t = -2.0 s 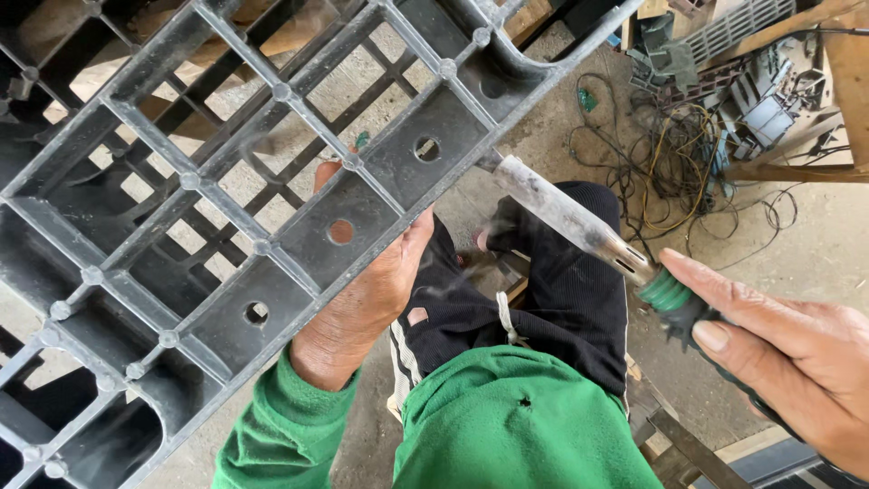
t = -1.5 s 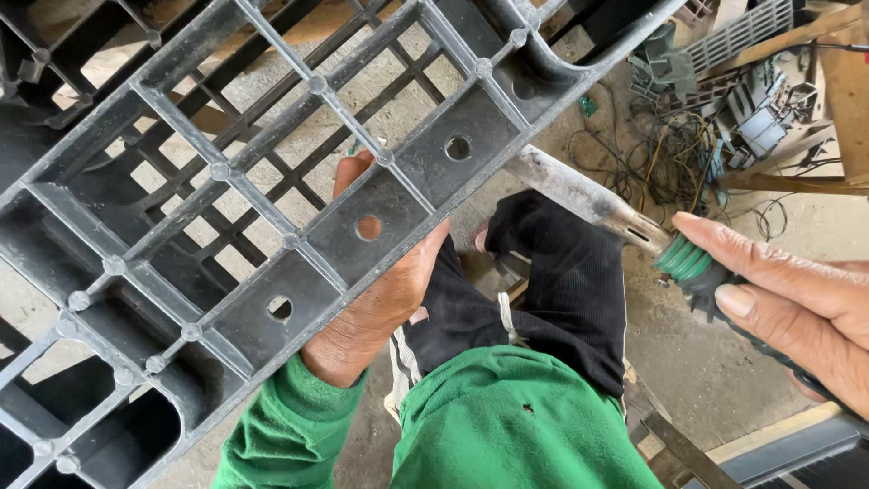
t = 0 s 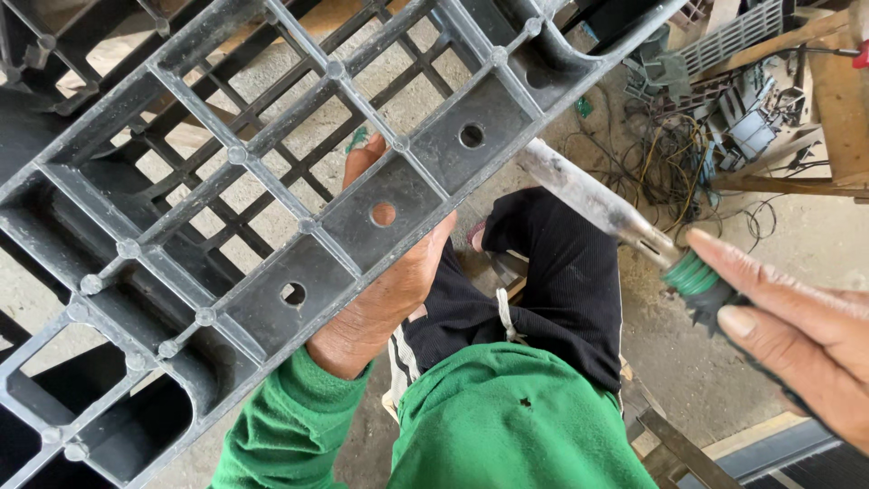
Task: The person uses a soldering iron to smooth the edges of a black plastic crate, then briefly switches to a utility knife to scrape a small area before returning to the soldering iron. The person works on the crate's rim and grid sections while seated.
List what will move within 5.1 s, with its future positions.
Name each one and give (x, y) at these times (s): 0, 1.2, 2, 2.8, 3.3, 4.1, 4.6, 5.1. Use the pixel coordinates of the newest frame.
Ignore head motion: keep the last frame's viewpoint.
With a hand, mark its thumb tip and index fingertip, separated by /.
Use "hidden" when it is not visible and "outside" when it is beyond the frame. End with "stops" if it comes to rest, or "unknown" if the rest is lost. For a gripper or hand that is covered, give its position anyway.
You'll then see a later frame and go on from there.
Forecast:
soldering iron with green and black handle: (675, 262) (600, 287) (561, 348) (576, 364) (578, 344) (578, 339) (594, 313) (598, 317)
left hand: (447, 195)/(439, 173) (466, 196)/(466, 174) (403, 229)/(359, 193) (431, 237)/(391, 200) (432, 230)/(388, 187) (401, 231)/(387, 202) (401, 237)/(362, 203) (393, 238)/(364, 218)
right hand: (718, 318)/(701, 256) (626, 344)/(627, 280) (587, 415)/(582, 344) (596, 431)/(592, 355) (601, 409)/(590, 338) (617, 405)/(600, 331) (643, 381)/(634, 314) (655, 386)/(640, 315)

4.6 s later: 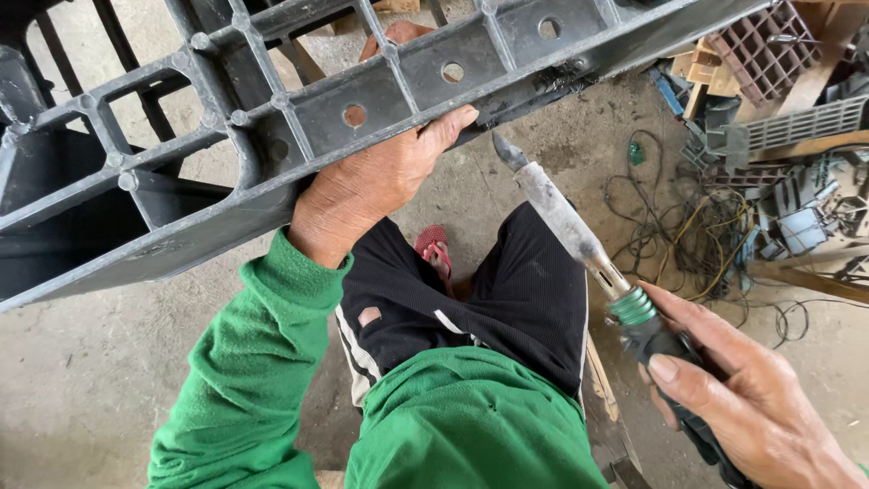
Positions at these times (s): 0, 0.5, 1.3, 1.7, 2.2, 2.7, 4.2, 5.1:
soldering iron with green and black handle: (621, 292) (625, 289) (623, 285) (588, 296) (599, 294) (598, 298) (569, 288) (551, 284)
left hand: (476, 118)/(455, 74) (469, 118)/(454, 83) (445, 89)/(464, 66) (453, 83)/(456, 37) (455, 69)/(469, 36) (456, 82)/(450, 4) (390, 137)/(375, 118) (399, 133)/(382, 118)
right hand: (656, 360)/(660, 306) (670, 358)/(667, 300) (679, 392)/(681, 306) (639, 414)/(608, 354) (639, 419)/(629, 356) (636, 420)/(622, 359) (607, 401)/(592, 360) (582, 391)/(567, 367)

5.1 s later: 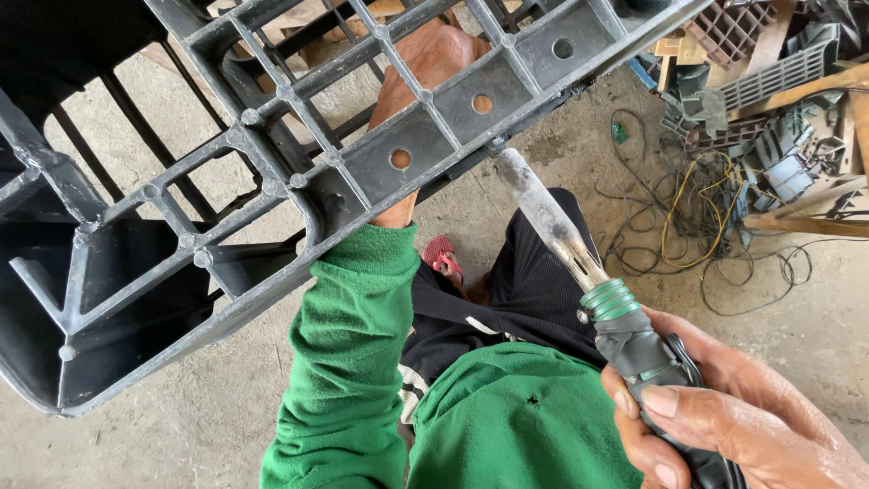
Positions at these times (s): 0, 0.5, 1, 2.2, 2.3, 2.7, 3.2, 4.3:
soldering iron with green and black handle: (599, 285) (597, 285) (598, 287) (643, 320) (641, 319) (603, 299) (572, 291) (551, 291)
left hand: (401, 155)/(381, 143) (404, 154)/(383, 144) (403, 158)/(382, 151) (478, 119)/(469, 79) (478, 129)/(491, 103) (488, 130)/(490, 88) (486, 122)/(500, 97) (483, 124)/(496, 104)
right hand: (660, 389)/(628, 364) (661, 390)/(619, 355) (659, 385)/(621, 353) (653, 407)/(644, 314) (639, 398)/(647, 314) (622, 346)/(622, 292) (588, 334)/(586, 285) (556, 334)/(547, 288)

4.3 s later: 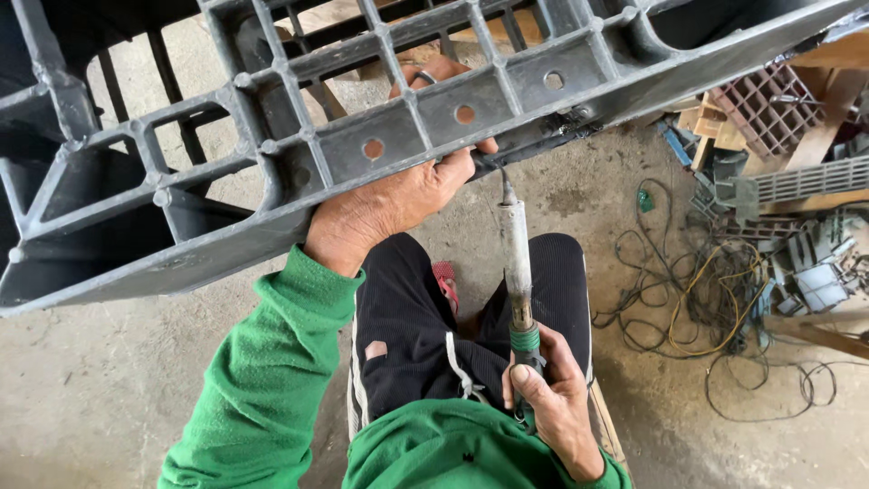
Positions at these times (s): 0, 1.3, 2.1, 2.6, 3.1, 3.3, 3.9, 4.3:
soldering iron with green and black handle: (523, 322) (529, 317) (548, 318) (629, 316) (621, 307) (612, 306) (609, 306) (617, 312)
left hand: (465, 138)/(480, 122) (464, 129)/(476, 119) (465, 120)/(468, 89) (453, 122)/(443, 103) (442, 128)/(445, 104) (442, 133)/(443, 110) (438, 121)/(426, 68) (448, 124)/(440, 93)
right hand: (517, 365)/(521, 319) (529, 357)/(533, 317) (554, 361)/(565, 324) (640, 372)/(670, 318) (641, 373)/(664, 298) (626, 370)/(651, 296) (626, 374)/(644, 287) (637, 381)/(656, 300)

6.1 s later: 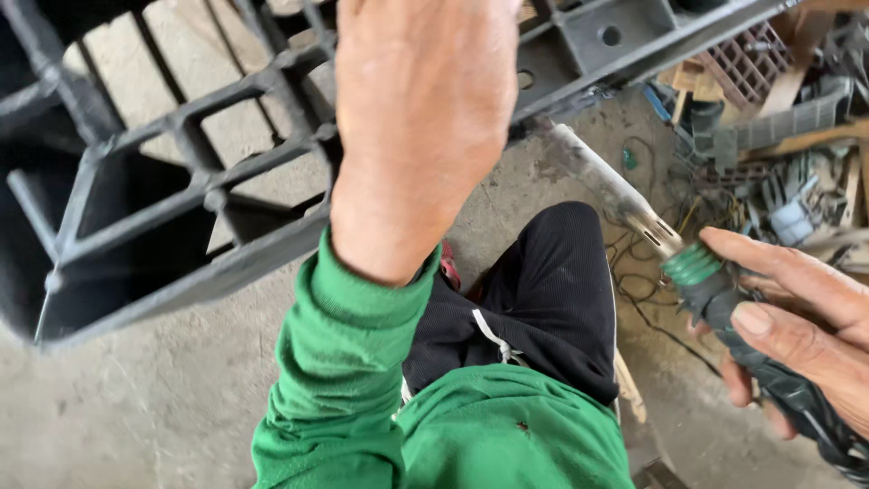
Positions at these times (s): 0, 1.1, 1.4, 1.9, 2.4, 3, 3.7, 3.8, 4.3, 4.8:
soldering iron with green and black handle: (676, 251) (678, 255) (677, 259) (686, 262) (688, 261) (690, 258) (697, 269) (697, 269) (694, 270) (691, 257)
left hand: (506, 5)/outside outside outside outside outside outside stops
right hand: (742, 316)/(725, 246) (715, 328)/(719, 241) (712, 337)/(718, 261) (728, 337)/(723, 260) (727, 334)/(721, 260) (733, 331)/(731, 251) (726, 333)/(725, 284) (729, 333)/(718, 278) (734, 341)/(726, 271) (738, 331)/(722, 252)

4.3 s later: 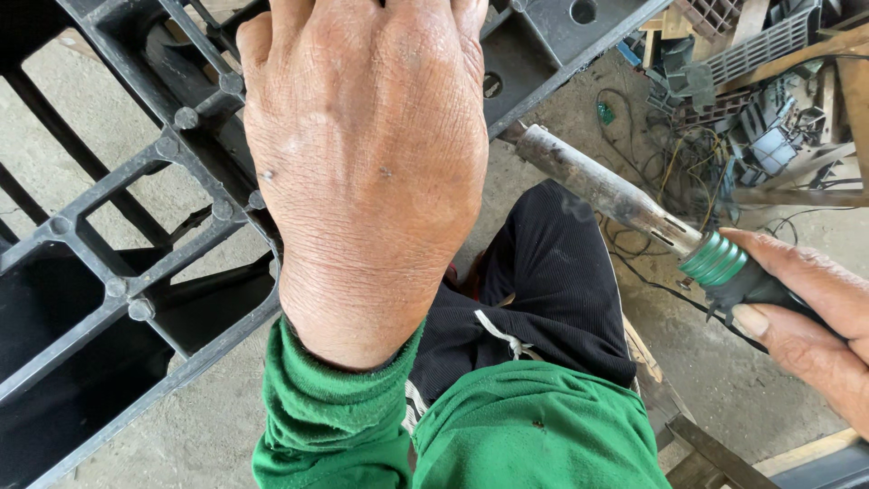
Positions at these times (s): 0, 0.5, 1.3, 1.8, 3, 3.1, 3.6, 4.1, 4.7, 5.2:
soldering iron with green and black handle: (697, 247) (693, 238) (664, 247) (555, 246) (621, 256) (632, 262) (656, 254) (695, 196) (698, 200) (705, 194)
right hand: (746, 318)/(730, 245) (750, 311)/(725, 229) (701, 311)/(700, 238) (556, 283)/(574, 237) (651, 308)/(646, 242) (666, 321)/(658, 246) (695, 317)/(692, 237) (742, 259)/(734, 199) (758, 265)/(738, 196) (755, 255)/(732, 182)

